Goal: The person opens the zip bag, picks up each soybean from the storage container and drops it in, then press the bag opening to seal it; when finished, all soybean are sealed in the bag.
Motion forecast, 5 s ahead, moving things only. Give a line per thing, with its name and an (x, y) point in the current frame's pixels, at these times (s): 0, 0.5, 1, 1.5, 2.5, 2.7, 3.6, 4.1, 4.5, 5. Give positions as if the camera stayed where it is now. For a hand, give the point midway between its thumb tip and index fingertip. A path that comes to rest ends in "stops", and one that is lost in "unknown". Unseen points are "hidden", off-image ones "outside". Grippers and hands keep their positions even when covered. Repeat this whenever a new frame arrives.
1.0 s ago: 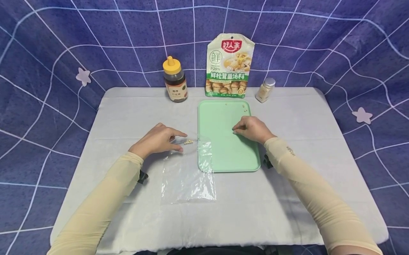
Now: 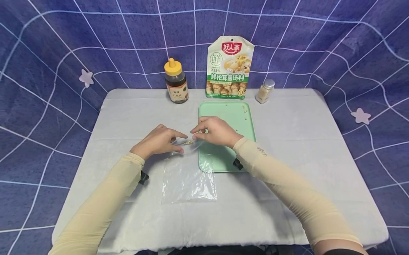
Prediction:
small yellow soybean: (236, 130) (236, 130) (236, 130) (236, 130) (192, 147) hidden hidden hidden hidden hidden
small yellow soybean: (245, 119) (245, 119) (245, 119) (245, 119) (245, 119) (245, 119) (245, 118) (244, 119) (231, 121) (194, 135)
right hand: (189, 136) (219, 122) (234, 129) (231, 131) (198, 135) (213, 126) (242, 118) (241, 119) (227, 122) (191, 136)

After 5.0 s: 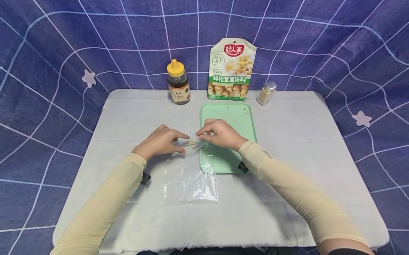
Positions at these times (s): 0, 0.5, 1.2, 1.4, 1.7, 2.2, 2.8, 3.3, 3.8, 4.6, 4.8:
small yellow soybean: (247, 113) (247, 113) (246, 113) (245, 113) (245, 113) (214, 120) (191, 134) hidden hidden hidden hidden
small yellow soybean: (246, 113) (246, 113) (246, 113) (246, 113) (246, 113) (246, 113) (246, 113) (247, 111) (248, 109) (242, 112) (220, 118)
right hand: (194, 137) (212, 124) (245, 111) (242, 113) (241, 114) (211, 122) (189, 135) (230, 108) (245, 109) (237, 113) (217, 119)

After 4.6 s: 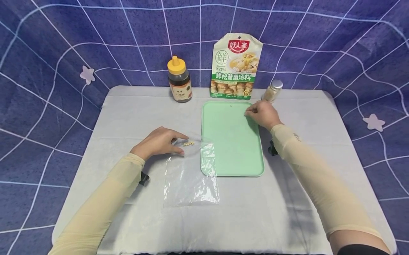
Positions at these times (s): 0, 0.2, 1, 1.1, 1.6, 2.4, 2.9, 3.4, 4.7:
small yellow soybean: (245, 113) (223, 119) (193, 134) hidden hidden hidden hidden hidden hidden
small yellow soybean: (249, 109) (249, 109) (249, 109) (249, 109) (249, 109) (248, 109) (229, 112) (194, 134) hidden
right hand: (241, 113) (219, 120) (190, 134) (195, 131) (247, 104) (244, 110) (224, 114) (191, 134) (246, 104)

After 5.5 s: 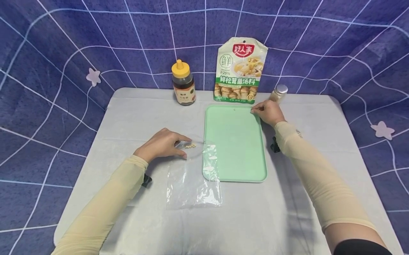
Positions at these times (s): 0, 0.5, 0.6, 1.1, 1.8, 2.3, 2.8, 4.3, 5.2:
small yellow soybean: (251, 110) (218, 131) (208, 138) (197, 137) hidden hidden hidden hidden hidden
left hand: (185, 149) (186, 149) (186, 149) (187, 148) (185, 149) (184, 149) (184, 148) (183, 149) (173, 143)
right hand: (248, 111) (215, 131) (206, 137) (195, 138) (229, 114) (229, 111) (224, 112) (209, 139) (205, 140)

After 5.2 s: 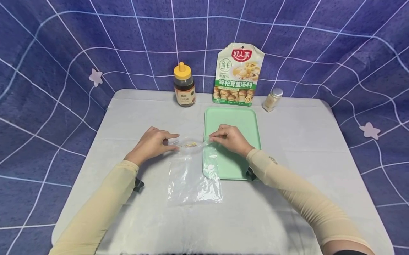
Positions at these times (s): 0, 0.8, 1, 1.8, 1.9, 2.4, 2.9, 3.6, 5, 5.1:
clear plastic zip bag: (194, 172) (200, 171) (201, 171) (195, 168) (195, 169) (195, 167) (197, 166) stops
left hand: (174, 142) (176, 141) (176, 141) (167, 141) (167, 142) (165, 144) (182, 131) (204, 139) (184, 143) (184, 143)
right hand: (206, 139) (214, 138) (217, 136) (217, 135) (216, 135) (213, 136) (211, 137) (210, 137) (219, 136) (219, 137)

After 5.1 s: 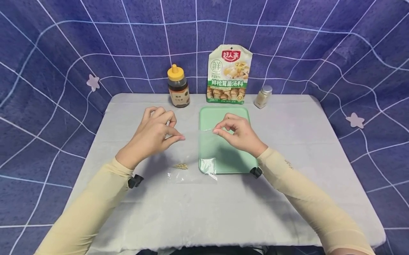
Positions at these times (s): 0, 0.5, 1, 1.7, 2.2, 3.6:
clear plastic zip bag: (193, 158) (197, 157) (194, 159) (193, 154) (190, 127) (175, 145)
left hand: (178, 138) (169, 136) (168, 137) (165, 131) (150, 106) (149, 117)
right hand: (211, 131) (217, 130) (210, 136) (213, 128) (219, 106) (190, 116)

